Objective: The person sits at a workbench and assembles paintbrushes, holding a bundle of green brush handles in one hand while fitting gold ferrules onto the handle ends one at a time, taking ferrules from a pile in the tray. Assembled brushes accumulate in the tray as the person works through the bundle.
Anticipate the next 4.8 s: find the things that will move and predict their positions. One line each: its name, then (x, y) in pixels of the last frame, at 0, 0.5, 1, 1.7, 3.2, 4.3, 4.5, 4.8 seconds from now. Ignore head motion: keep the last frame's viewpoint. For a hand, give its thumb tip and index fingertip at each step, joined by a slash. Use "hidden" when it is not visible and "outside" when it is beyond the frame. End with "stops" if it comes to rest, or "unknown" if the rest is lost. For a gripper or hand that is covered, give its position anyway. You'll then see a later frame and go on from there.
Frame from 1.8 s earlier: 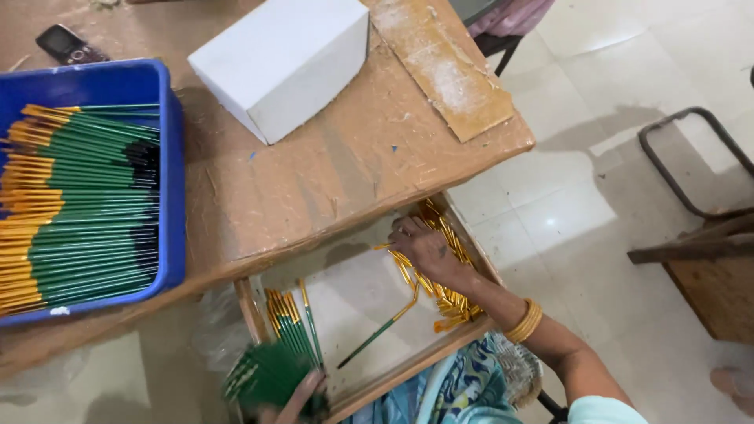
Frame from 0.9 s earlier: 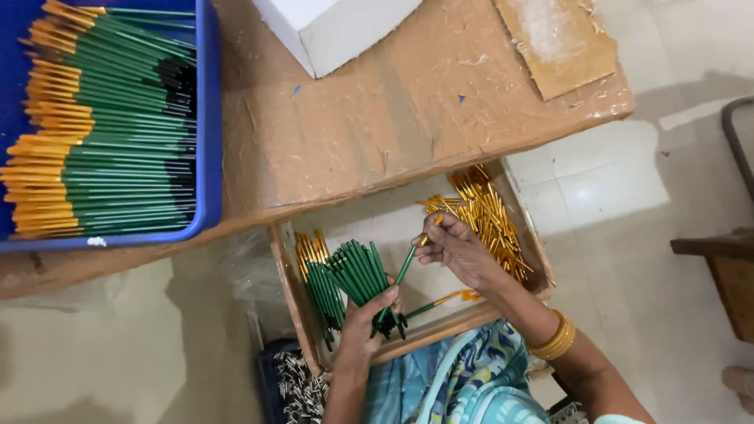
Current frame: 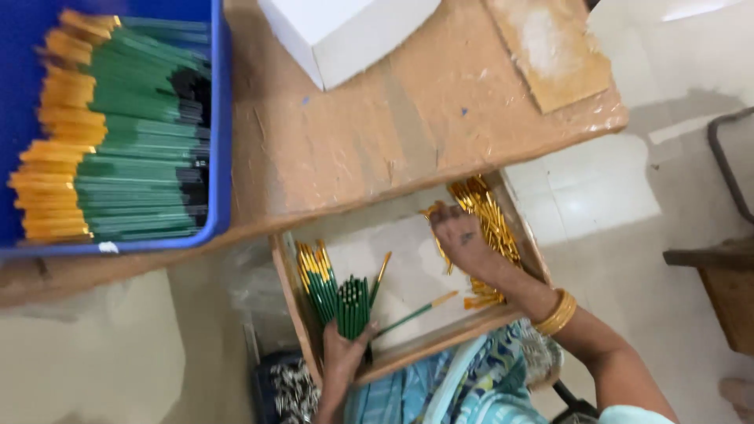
bundle of green brush handles: (352, 309) (358, 290) (388, 303) (350, 296) (349, 287) (343, 306) (336, 298) (346, 296)
gold ferrule with bristles: hidden (433, 229) (414, 258) (374, 262) (374, 262) hidden hidden hidden
gold ferrule with bristles: hidden hidden hidden (413, 240) (376, 260) hidden hidden hidden
gold ferrule with bristles: hidden hidden hidden hidden (419, 221) (366, 260) stops
gold ferrule with bristles: hidden hidden hidden hidden hidden hidden (383, 227) (397, 243)
left hand: (375, 324)/(366, 318) (386, 304)/(380, 290) (396, 307)/(388, 300) (382, 303)/(377, 293) (379, 299)/(374, 289) (365, 312)/(355, 305) (365, 306)/(359, 302) (375, 301)/(372, 293)
right hand: (442, 229)/(441, 221) (436, 227)/(432, 227) (418, 253)/(416, 253) (413, 242)/(407, 243) (420, 219)/(416, 216) (380, 238)/(377, 229) (381, 231)/(383, 228) (403, 238)/(400, 242)

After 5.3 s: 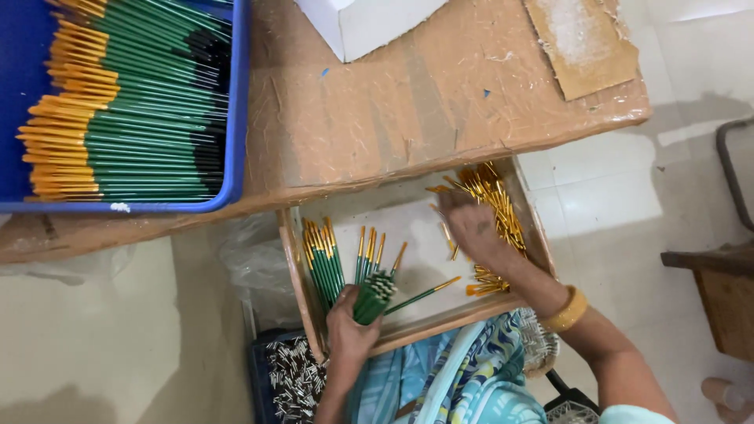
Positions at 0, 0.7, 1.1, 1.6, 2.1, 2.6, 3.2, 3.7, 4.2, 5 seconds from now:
bundle of green brush handles: (372, 298) (366, 276) (370, 276) (356, 290) (368, 279) (366, 289) (369, 277) (380, 296) (360, 284) (373, 294)
gold ferrule with bristles: hidden (432, 219) (424, 235) (396, 251) hidden hidden hidden hidden hidden hidden
gold ferrule with bristles: hidden hidden hidden hidden (425, 235) (404, 249) (404, 249) hidden hidden hidden
gold ferrule with bristles: hidden hidden hidden hidden hidden hidden (430, 231) (420, 245) (420, 245) hidden
gold ferrule with bristles: hidden hidden hidden hidden hidden hidden hidden hidden (436, 209) (405, 240)
left hand: (383, 308)/(374, 289) (392, 286)/(391, 276) (400, 285)/(396, 281) (379, 298)/(373, 296) (396, 289)/(393, 280) (389, 294)/(379, 288) (399, 285)/(396, 276) (385, 308)/(377, 283) (390, 292)/(384, 286) (382, 300)/(371, 282)
right hand: (446, 219)/(438, 211) (431, 222)/(427, 222) (423, 241)/(423, 242) (442, 210)/(439, 196) (423, 236)/(421, 239) (456, 203)/(454, 189) (432, 224)/(430, 229) (429, 226)/(433, 224) (437, 217)/(436, 213) (431, 226)/(436, 226)

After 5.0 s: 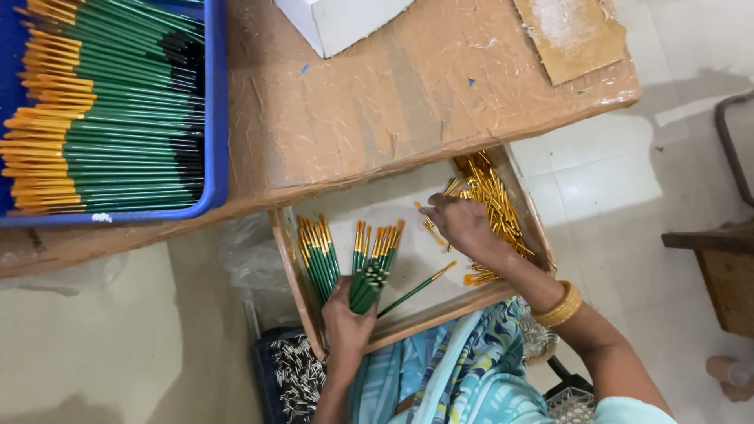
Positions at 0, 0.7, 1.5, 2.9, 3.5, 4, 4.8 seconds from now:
bundle of green brush handles: (368, 289) (362, 276) (354, 284) (342, 288) (365, 275) (347, 296) (366, 275)
gold ferrule with bristles: hidden (420, 227) (417, 247) (417, 247) hidden hidden hidden
gold ferrule with bristles: hidden hidden (429, 214) (409, 247) hidden hidden hidden
gold ferrule with bristles: hidden hidden hidden (436, 180) (421, 231) (397, 242) hidden
gold ferrule with bristles: hidden hidden hidden hidden (413, 175) (410, 193) (404, 234)
left hand: (376, 295)/(364, 277) (391, 282)/(389, 274) (378, 287)/(373, 275) (367, 294)/(363, 289) (391, 282)/(391, 275) (370, 293)/(366, 288) (394, 287)/(391, 277)
right hand: (423, 218)/(428, 217) (421, 223)/(419, 227) (421, 221)/(424, 217) (440, 186)/(440, 176) (419, 231)/(417, 237) (422, 181)/(408, 168) (410, 234)/(412, 235)

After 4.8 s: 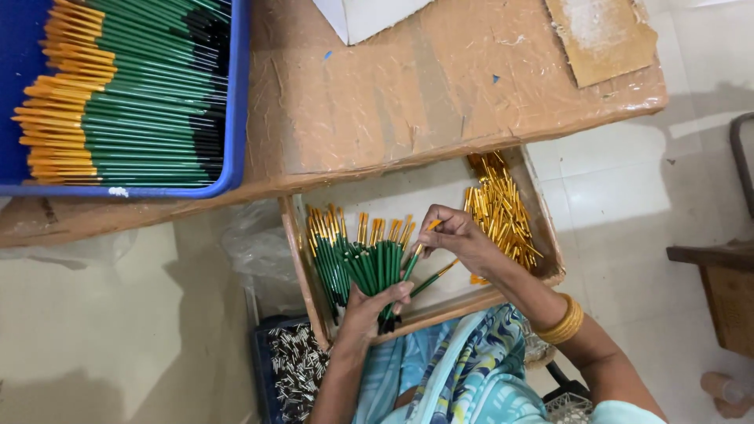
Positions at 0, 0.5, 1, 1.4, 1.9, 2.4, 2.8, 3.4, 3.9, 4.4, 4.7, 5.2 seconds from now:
bundle of green brush handles: (377, 274) (358, 290) (365, 270) (369, 277) (355, 284) (371, 272) (377, 281) (354, 285) (367, 266) (374, 266) (383, 287) (354, 287)
gold ferrule with bristles: (426, 236) (384, 205) stops
gold ferrule with bristles: hidden hidden (432, 213) (426, 231) (421, 247) hidden hidden hidden hidden hidden hidden hidden
gold ferrule with bristles: hidden hidden hidden hidden hidden (431, 219) (426, 229) (420, 244) hidden hidden hidden hidden
gold ferrule with bristles: hidden hidden hidden hidden hidden hidden hidden hidden (452, 172) (433, 228) (418, 247) hidden
gold ferrule with bristles: hidden hidden hidden hidden hidden hidden hidden hidden (415, 196) (415, 196) (415, 196) (380, 195)
left hand: (406, 287)/(402, 277) (380, 291)/(373, 285) (387, 278)/(388, 269) (397, 278)/(394, 273) (376, 288)/(370, 281) (397, 280)/(396, 269) (402, 281)/(397, 273) (377, 286)/(376, 277) (394, 272)/(394, 259) (403, 274)/(402, 263) (393, 290)/(383, 276) (372, 289)/(369, 280)
right hand: (425, 235)/(426, 236) (463, 172)/(460, 168) (430, 212)/(429, 215) (421, 233)/(422, 235) (466, 189)/(461, 176) (433, 214)/(429, 220) (424, 226)/(425, 232) (465, 167)/(464, 149) (455, 176)/(456, 169) (432, 227)/(429, 231) (421, 225)/(418, 224) (404, 198)/(381, 190)

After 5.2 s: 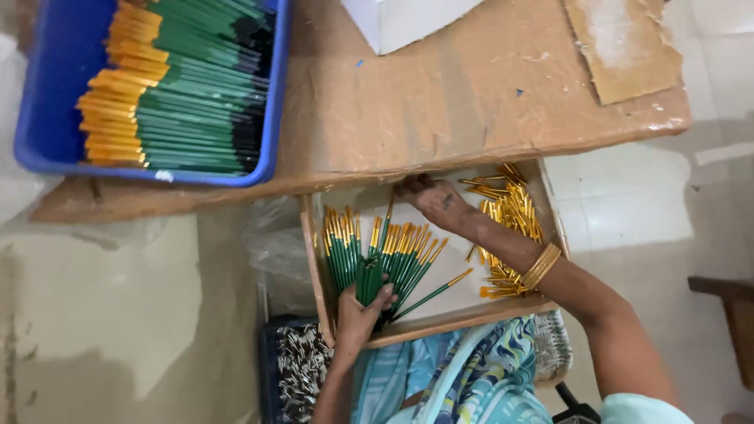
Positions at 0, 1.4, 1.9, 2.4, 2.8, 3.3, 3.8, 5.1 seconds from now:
bundle of green brush handles: (369, 284) (395, 289) (368, 281) (393, 276) (391, 276) (396, 272) (412, 286) (411, 295)
gold ferrule with bristles: (409, 188) (449, 240) hidden hidden hidden hidden hidden hidden
gold ferrule with bristles: hidden hidden (464, 188) (451, 236) (454, 238) (461, 242) (445, 238) hidden
left hand: (387, 288)/(384, 279) (405, 291)/(401, 283) (394, 283)/(393, 279) (416, 284)/(418, 274) (417, 284)/(420, 275) (422, 282)/(424, 274) (419, 285)/(421, 269) (410, 298)/(411, 274)
right hand: (423, 201)/(401, 193) (439, 243)/(435, 247) (458, 193)/(462, 193) (446, 237)/(444, 241) (449, 243)/(448, 246) (459, 241)/(456, 247) (442, 242)/(439, 247) (447, 236)/(446, 237)

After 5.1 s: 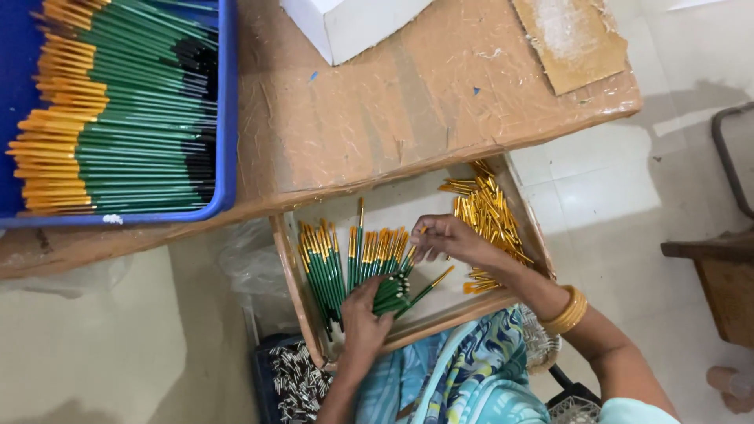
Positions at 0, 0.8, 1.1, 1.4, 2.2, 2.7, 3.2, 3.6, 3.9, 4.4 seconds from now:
bundle of green brush handles: (390, 296) (365, 274) (383, 288) (366, 299) (362, 270) (367, 273) (369, 278) (350, 297) (350, 287) (374, 281)
gold ferrule with bristles: hidden (425, 224) (416, 237) (413, 226) (413, 226) (413, 226) (413, 226) (413, 226) (413, 226) hidden
gold ferrule with bristles: hidden hidden hidden hidden (429, 202) (425, 227) (422, 238) (417, 250) hidden hidden
gold ferrule with bristles: hidden hidden hidden hidden hidden hidden hidden hidden (429, 189) (418, 231)
left hand: (390, 300)/(387, 275) (389, 280)/(391, 267) (397, 290)/(391, 268) (374, 307)/(369, 287) (387, 276)/(388, 266) (392, 280)/(391, 269) (398, 282)/(394, 275) (368, 299)/(364, 291) (374, 286)/(375, 283) (396, 284)/(394, 269)
right hand: (420, 232)/(419, 233) (425, 221)/(423, 227) (412, 239)/(412, 245) (453, 204)/(448, 188) (432, 205)/(431, 196) (425, 221)/(422, 227) (421, 235)/(421, 239) (443, 188)/(446, 179) (431, 191)/(429, 185) (415, 230)/(415, 234)

